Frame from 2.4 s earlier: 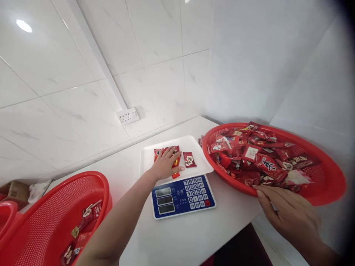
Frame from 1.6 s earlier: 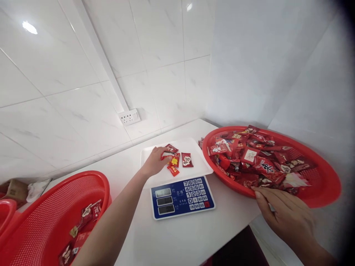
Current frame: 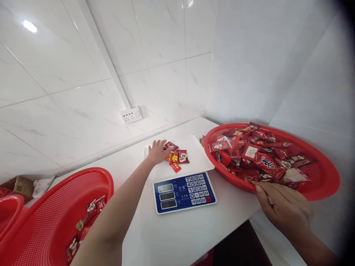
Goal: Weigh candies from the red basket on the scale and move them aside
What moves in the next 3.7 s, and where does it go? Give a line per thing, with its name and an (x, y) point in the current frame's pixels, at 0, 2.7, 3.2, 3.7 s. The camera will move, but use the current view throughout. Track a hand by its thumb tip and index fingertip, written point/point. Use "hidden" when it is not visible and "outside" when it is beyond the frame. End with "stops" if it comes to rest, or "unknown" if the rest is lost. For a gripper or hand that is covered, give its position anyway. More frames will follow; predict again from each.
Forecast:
red plastic basket with a few candies: (60, 219) hidden hidden (18, 222)

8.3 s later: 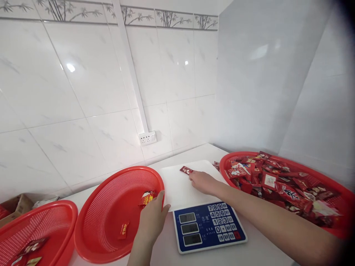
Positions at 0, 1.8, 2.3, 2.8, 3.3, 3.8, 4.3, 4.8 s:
small dark red candy packet: (186, 171) hidden hidden (125, 208) stops
square red packet with white figure: hidden (255, 174) (238, 169) (214, 175) (203, 196) (206, 201) (204, 194) (202, 193)
left hand: (166, 203)/(164, 192) (183, 197)/(182, 184) (185, 191)/(181, 181) (193, 188)/(192, 182) (202, 193)/(195, 183) (203, 193)/(202, 188) (205, 195)/(204, 194) (199, 191)/(200, 186)
right hand: (193, 181)/(190, 184) (271, 182)/(262, 169) (254, 180)/(241, 168) (219, 177)/(209, 175) (210, 192)/(202, 181) (205, 197)/(206, 199) (208, 185)/(205, 195) (207, 183)/(206, 195)

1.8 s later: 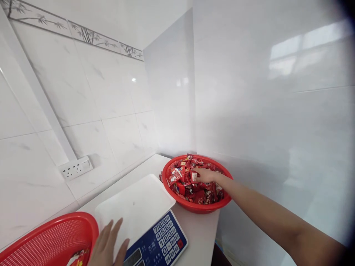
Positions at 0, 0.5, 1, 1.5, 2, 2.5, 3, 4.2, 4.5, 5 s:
square red packet with white figure: (186, 176) (175, 176) (153, 194) (144, 226) (146, 231) (143, 224) (143, 222) (143, 212) stops
red packet with colourful cartoon: (175, 176) (175, 176) (175, 176) (175, 176) (175, 176) (175, 176) (175, 176) (188, 174) (160, 171) (134, 195)
left hand: (126, 238)/(125, 219) (125, 229)/(122, 216) (128, 225)/(132, 214) (138, 226)/(134, 214) (140, 226)/(141, 217) (141, 226)/(143, 224) (136, 224)/(140, 215) (113, 231)/(107, 221) (112, 231)/(105, 223) (114, 232)/(111, 222)
right hand: (195, 180)/(190, 170) (186, 182)/(177, 175) (156, 196)/(149, 197) (147, 219)/(142, 206) (143, 228)/(146, 229) (143, 213)/(144, 224) (143, 210)/(146, 224) (196, 175)/(186, 168) (168, 173)/(162, 163) (158, 185)/(155, 182)

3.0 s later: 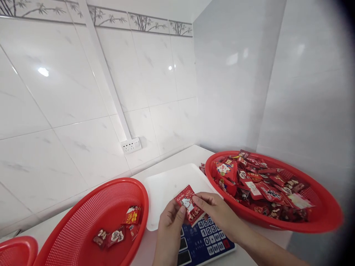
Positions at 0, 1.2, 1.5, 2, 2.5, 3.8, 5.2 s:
square red packet with white figure: (189, 205) (185, 195) stops
red packet with colourful cartoon: (226, 169) (244, 172) (206, 161) (176, 177) stops
left hand: (185, 204)/(186, 197) (161, 201)/(155, 191) (160, 201)/(154, 193) (162, 203)/(158, 193) (157, 202)/(154, 193) (159, 201)/(154, 193) (160, 203)/(153, 193)
right hand: (192, 194)/(193, 207) (256, 175)/(240, 164) (217, 165)/(209, 153) (203, 174)/(198, 171) (205, 171)/(201, 164) unknown

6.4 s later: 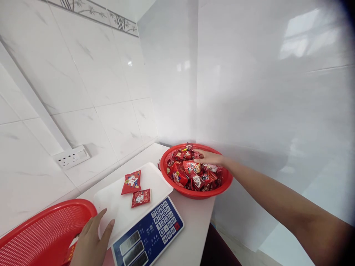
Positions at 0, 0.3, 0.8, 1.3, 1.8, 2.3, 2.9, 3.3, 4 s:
red polka-dot packet: hidden hidden hidden hidden (186, 154) (184, 151) (128, 210) (132, 210) (130, 212)
dark red snack packet with white emblem: hidden hidden hidden hidden hidden (181, 157) (152, 223) (158, 217) (159, 219)
red snack packet with orange picture: (191, 168) (192, 166) (179, 154) (176, 170) stops
left hand: (110, 220)/(105, 210) (111, 219)/(106, 210) (110, 220)/(105, 211) (110, 221)/(105, 212) (111, 221)/(106, 211) (108, 218)/(104, 210) (132, 213)/(135, 210) (132, 213)/(136, 214) (130, 216)/(129, 203)
right hand: (195, 162)/(191, 154) (196, 172)/(196, 167) (181, 158)/(182, 155) (180, 157)/(178, 156) (187, 160)/(181, 147) (181, 153)/(181, 152) (130, 208)/(134, 212) (135, 204)/(140, 211) (136, 205)/(135, 207)

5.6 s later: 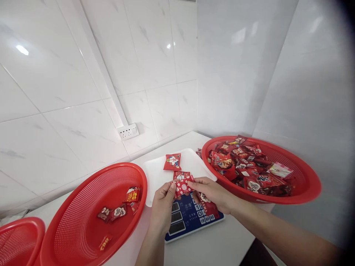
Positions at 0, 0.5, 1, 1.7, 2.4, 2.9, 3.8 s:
left hand: (176, 182)/(182, 179) (177, 182)/(179, 177) (177, 182)/(179, 177) (177, 183)/(179, 182) (181, 187)/(180, 182) (185, 187)/(185, 187) (190, 186)/(188, 183)
right hand: (185, 181)/(186, 192) (185, 181)/(187, 192) (186, 182)/(187, 192) (189, 179)/(190, 189) (189, 178)/(191, 188) (184, 189)/(188, 192) (187, 181)/(194, 193)

